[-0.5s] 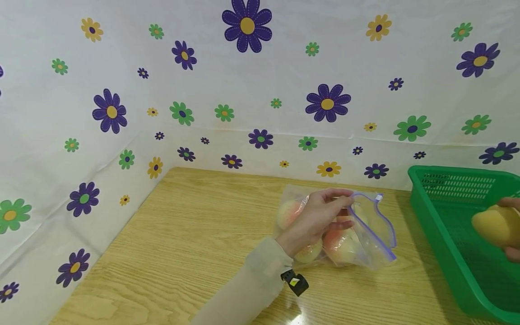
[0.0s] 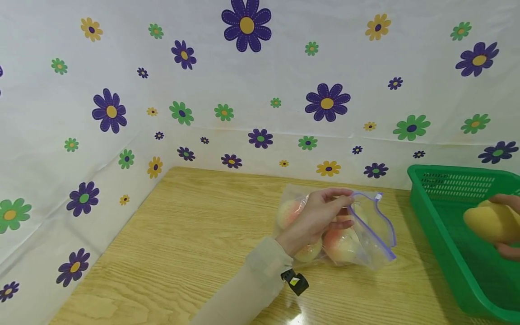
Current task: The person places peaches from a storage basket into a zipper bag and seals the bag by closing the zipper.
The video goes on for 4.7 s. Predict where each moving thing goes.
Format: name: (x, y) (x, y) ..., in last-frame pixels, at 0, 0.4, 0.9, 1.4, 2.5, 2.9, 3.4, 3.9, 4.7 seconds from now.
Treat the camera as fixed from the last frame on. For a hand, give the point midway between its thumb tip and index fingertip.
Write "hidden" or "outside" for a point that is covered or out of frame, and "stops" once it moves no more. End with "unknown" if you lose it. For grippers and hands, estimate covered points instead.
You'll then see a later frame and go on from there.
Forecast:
clear zipper bag with purple seal: (335, 229) (334, 229) (334, 229) (334, 229) (335, 230) (335, 229) (335, 231) (324, 230) (298, 220)
yellow peach with red blush: (490, 223) (479, 221) (465, 220) (448, 220) (392, 228) (376, 229) (373, 243) (346, 246) (313, 247)
left hand: (340, 194) (340, 194) (340, 194) (340, 194) (341, 194) (341, 195) (343, 198) (331, 191) (286, 242)
right hand: (466, 213) (455, 210) (448, 211) (420, 216) (372, 229) (357, 230) (358, 240) (328, 249) (310, 242)

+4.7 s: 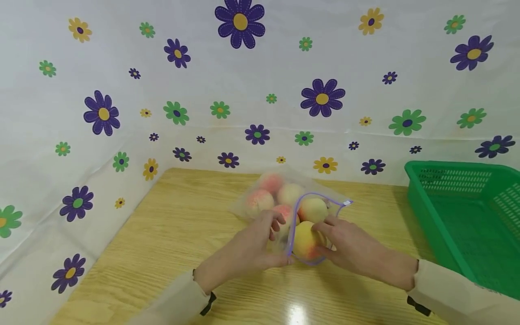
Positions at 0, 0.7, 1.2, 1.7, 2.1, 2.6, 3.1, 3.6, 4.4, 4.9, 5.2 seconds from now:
clear zipper bag with purple seal: (292, 215) (292, 212) (287, 206) (288, 191) (289, 185) (292, 192) (295, 191) (297, 196) (302, 198) stops
yellow peach with red blush: (307, 241) (306, 232) (286, 218) (277, 176) (279, 164) (291, 181) hidden hidden hidden hidden hidden
left hand: (280, 236) (272, 237) (238, 215) (218, 177) (215, 150) (220, 155) (295, 170) (301, 156) (340, 158) (342, 158) (324, 156)
right hand: (304, 236) (338, 208) (334, 210) (346, 182) (348, 156) (346, 165) (341, 166) (346, 169) (344, 167) (347, 167) (348, 167)

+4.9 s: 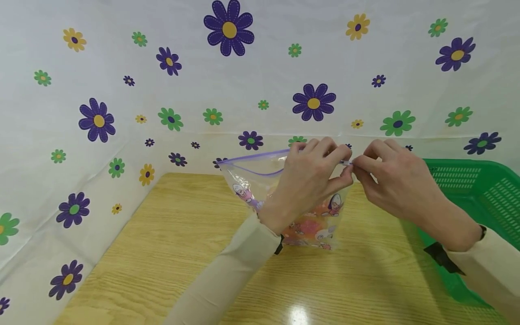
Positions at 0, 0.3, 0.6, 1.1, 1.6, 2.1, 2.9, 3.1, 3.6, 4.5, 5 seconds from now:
left hand: (335, 161) (317, 159) (319, 163) (317, 169) (313, 170) (311, 168) (308, 168) (307, 168) (305, 168) stops
right hand: (340, 170) (342, 169) (343, 166) (352, 170) (351, 169) (352, 170) (350, 167) (352, 170) stops

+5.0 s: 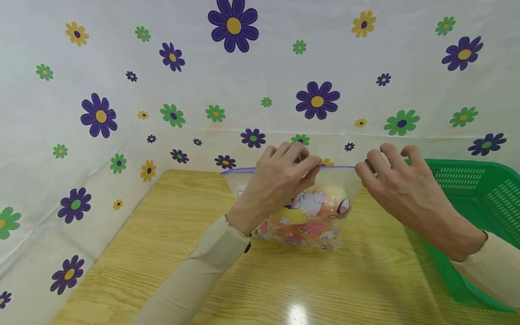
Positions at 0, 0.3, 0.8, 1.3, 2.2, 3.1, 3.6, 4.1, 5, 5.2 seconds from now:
left hand: (306, 166) (305, 167) (304, 167) (300, 168) (296, 168) (293, 170) (295, 170) (293, 170) (290, 174) (289, 174)
right hand: (360, 169) (358, 167) (360, 171) (361, 172) (363, 172) (364, 173) (364, 173) (364, 173) (363, 178) (362, 180)

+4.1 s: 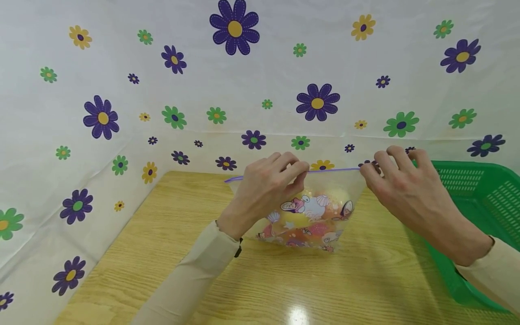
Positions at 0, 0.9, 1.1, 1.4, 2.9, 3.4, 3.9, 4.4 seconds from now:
left hand: (294, 171) (290, 175) (289, 175) (288, 175) (284, 175) (285, 169) (284, 169) (280, 171)

